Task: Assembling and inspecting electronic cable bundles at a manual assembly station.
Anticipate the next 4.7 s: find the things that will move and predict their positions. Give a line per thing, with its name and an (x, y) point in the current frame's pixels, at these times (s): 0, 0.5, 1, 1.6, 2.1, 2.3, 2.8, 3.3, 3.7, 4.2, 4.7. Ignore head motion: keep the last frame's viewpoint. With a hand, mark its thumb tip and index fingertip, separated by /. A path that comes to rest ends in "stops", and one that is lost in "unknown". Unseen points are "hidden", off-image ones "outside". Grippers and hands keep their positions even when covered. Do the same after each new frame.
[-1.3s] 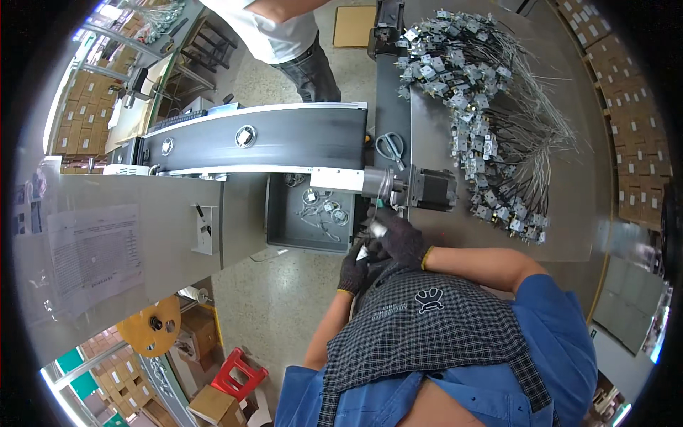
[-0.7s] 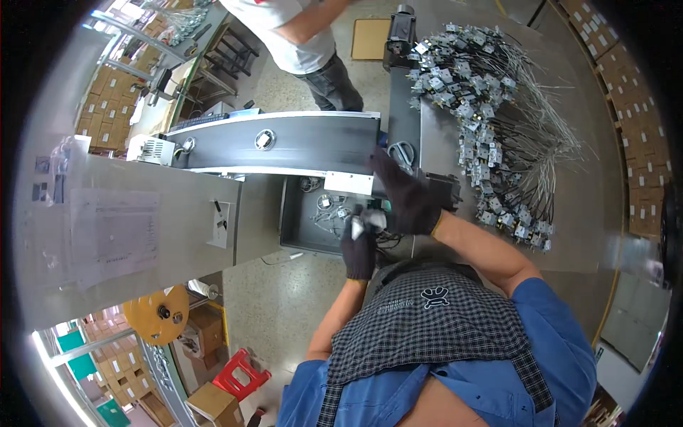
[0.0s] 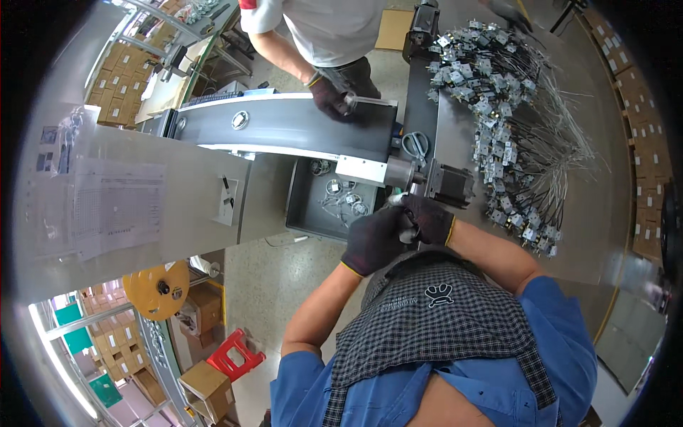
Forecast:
metal thermostat with thin cable (first): (406, 227) (391, 115) (411, 106) stops
metal thermostat with thin cable (second): hidden hidden hidden (494, 208) (470, 218) (399, 235) (373, 267) (357, 283) (400, 212) (392, 211) (408, 231)
left hand: (416, 243)/(407, 211) (367, 142)/(362, 127) (352, 135)/(338, 121) (495, 218)/(505, 184) (469, 223)/(467, 216) (381, 227)/(396, 225) (367, 273)/(364, 263) (360, 285)/(357, 285) (393, 220)/(392, 202) (385, 217)/(394, 218) (413, 249)/(404, 223)
right hand: (394, 202)/(384, 213) (482, 197)/(471, 189) (527, 218)/(537, 210) (526, 209)/(525, 203) (537, 212)/(534, 210) (503, 230)/(494, 227) (412, 211)/(402, 215) (386, 218)/(379, 228) (411, 216)/(409, 200) (388, 205)/(392, 155) (394, 214)/(382, 223)

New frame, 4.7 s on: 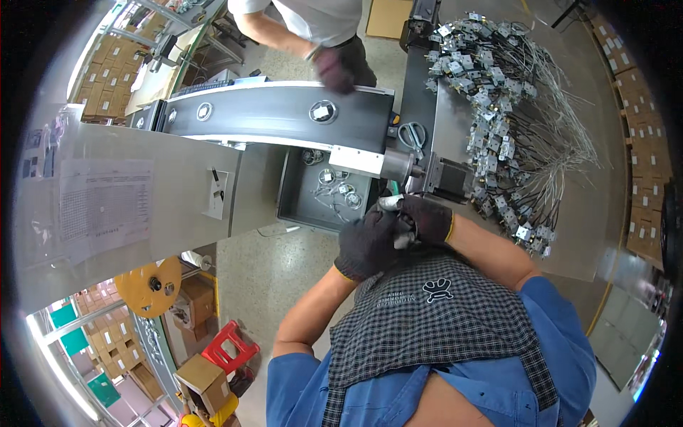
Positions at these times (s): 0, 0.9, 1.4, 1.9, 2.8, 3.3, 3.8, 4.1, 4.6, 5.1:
metal thermostat with thin cable (second): (403, 226) (338, 117) stops
black smartphone: hidden hidden hidden hidden hidden (339, 284) (463, 274) (482, 270) (496, 283) (488, 282)
left hand: (407, 244)/(398, 216) (342, 130)/(327, 119) (382, 282)/(380, 274) (376, 286)/(374, 276) (393, 280)/(403, 270) (326, 299)/(333, 295) (439, 298)/(448, 297) (468, 299)/(470, 292) (479, 311)/(480, 290) (473, 308)/(468, 282)
right hand: (388, 207)/(376, 216) (411, 169)/(418, 152) (390, 232)/(382, 220) (404, 288)/(390, 280) (420, 278)/(402, 272) (426, 286)/(411, 272) (460, 304)/(460, 253) (488, 297)/(484, 238) (520, 317)/(505, 250) (514, 317)/(494, 251)

